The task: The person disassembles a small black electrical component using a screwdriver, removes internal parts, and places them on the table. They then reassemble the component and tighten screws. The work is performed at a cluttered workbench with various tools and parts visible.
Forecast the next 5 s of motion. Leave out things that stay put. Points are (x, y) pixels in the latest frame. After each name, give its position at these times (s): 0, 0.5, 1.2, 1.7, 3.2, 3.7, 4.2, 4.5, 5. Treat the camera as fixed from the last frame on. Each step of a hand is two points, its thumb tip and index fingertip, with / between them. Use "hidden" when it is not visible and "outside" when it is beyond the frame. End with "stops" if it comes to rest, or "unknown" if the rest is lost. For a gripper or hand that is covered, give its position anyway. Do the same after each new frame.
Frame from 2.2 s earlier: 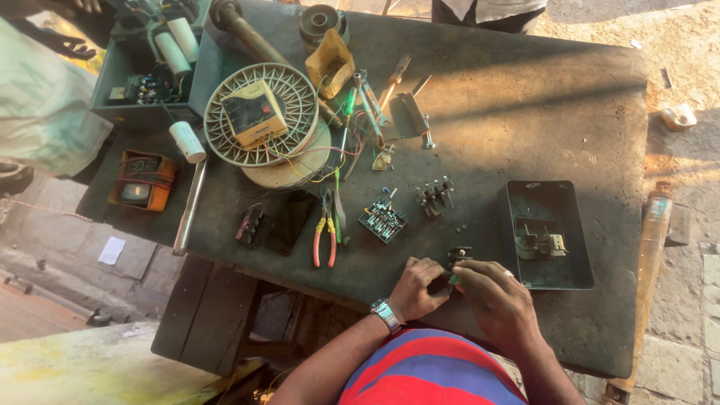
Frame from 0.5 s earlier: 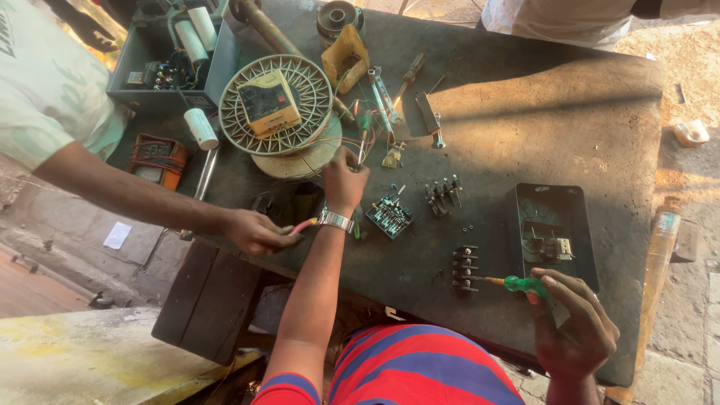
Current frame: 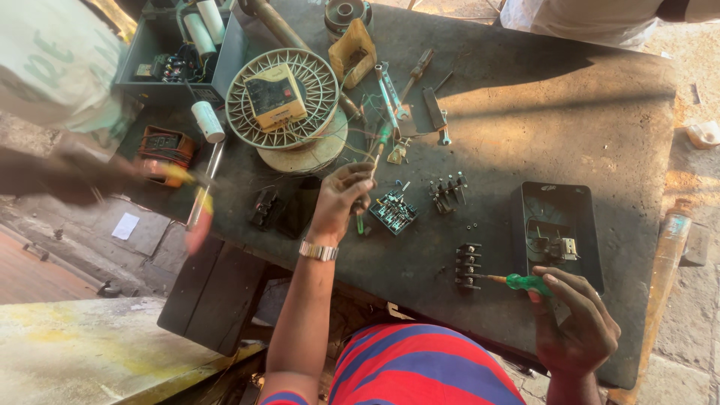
green translucent-handled screwdriver: (518, 281) (513, 280) (508, 274) (510, 275) (491, 270) (480, 271) (473, 267) (475, 263) (473, 252)
thin screwdriver with dark green handle: (379, 151) (357, 203) (266, 250) (207, 167) (234, 170) stops
thin yellow wire: (315, 178) (310, 195) (361, 198) stops
left hand: (368, 183)/(372, 171) (350, 206)/(349, 195) (259, 240)/(264, 235) (200, 187)/(201, 183) (462, 296)/(457, 270) (461, 295)/(456, 271) (462, 293)/(456, 269) (462, 291)/(456, 267) (462, 285)/(458, 261)
right hand: (530, 287)/(547, 275) (523, 283)/(539, 273) (519, 274)/(532, 268) (525, 277)/(539, 271) (485, 274)/(501, 260) (475, 277)/(488, 263) (474, 273)/(479, 253) (481, 269)/(484, 247) (479, 256)/(477, 234)

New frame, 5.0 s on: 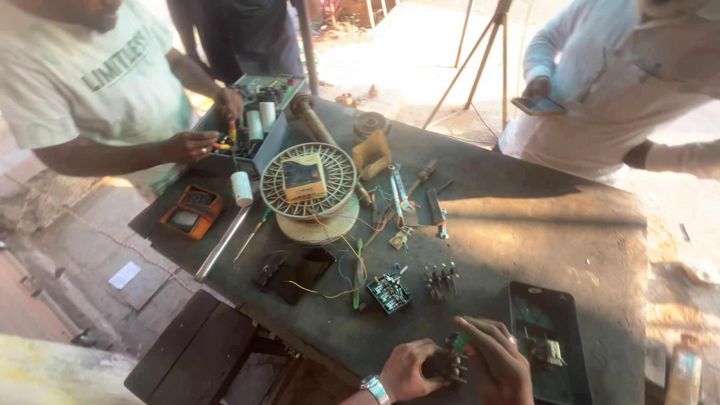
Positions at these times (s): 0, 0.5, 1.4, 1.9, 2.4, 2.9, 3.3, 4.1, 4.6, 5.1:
green translucent-handled screwdriver: (459, 342) (457, 344) (464, 350) (461, 354) (458, 359) (455, 357) (454, 356) (475, 349) (473, 354) (472, 354)
left hand: (449, 383)/(447, 356) (459, 382)/(452, 353) (453, 376)/(448, 358) (448, 375)/(448, 355) (448, 393)/(448, 361) (448, 392)/(447, 365) (448, 393)/(447, 364) (449, 401)/(439, 367) stops
right hand: (464, 347)/(463, 323) (456, 348)/(461, 325) (474, 351)/(474, 332) (469, 359)/(467, 340) (459, 366)/(460, 341) (459, 365)/(456, 339) (456, 363)/(455, 339) (486, 357)/(491, 341) (480, 356)/(486, 345) (473, 355)/(475, 347)

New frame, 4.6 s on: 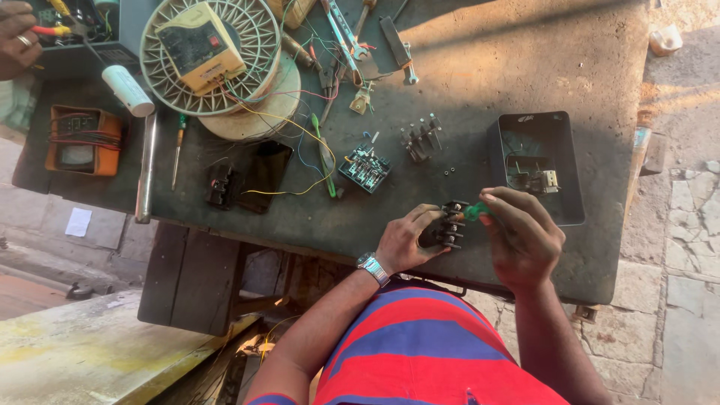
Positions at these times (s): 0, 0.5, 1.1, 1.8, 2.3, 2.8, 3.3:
green translucent-handled screwdriver: (474, 210) (471, 210) (466, 218) (473, 207) (460, 208) (458, 209) (465, 207)
left hand: (449, 249)/(443, 212) (449, 249)/(443, 213) (449, 249)/(443, 212) (449, 248)/(442, 213) (449, 248)/(443, 211) (447, 248)/(442, 210) (426, 271)/(416, 250)
right hand: (481, 210)/(487, 197) (473, 210)/(475, 203) (464, 222)/(462, 217) (466, 221)/(476, 199) (461, 217)/(465, 190) (457, 216)/(459, 194) (467, 216)/(460, 202)

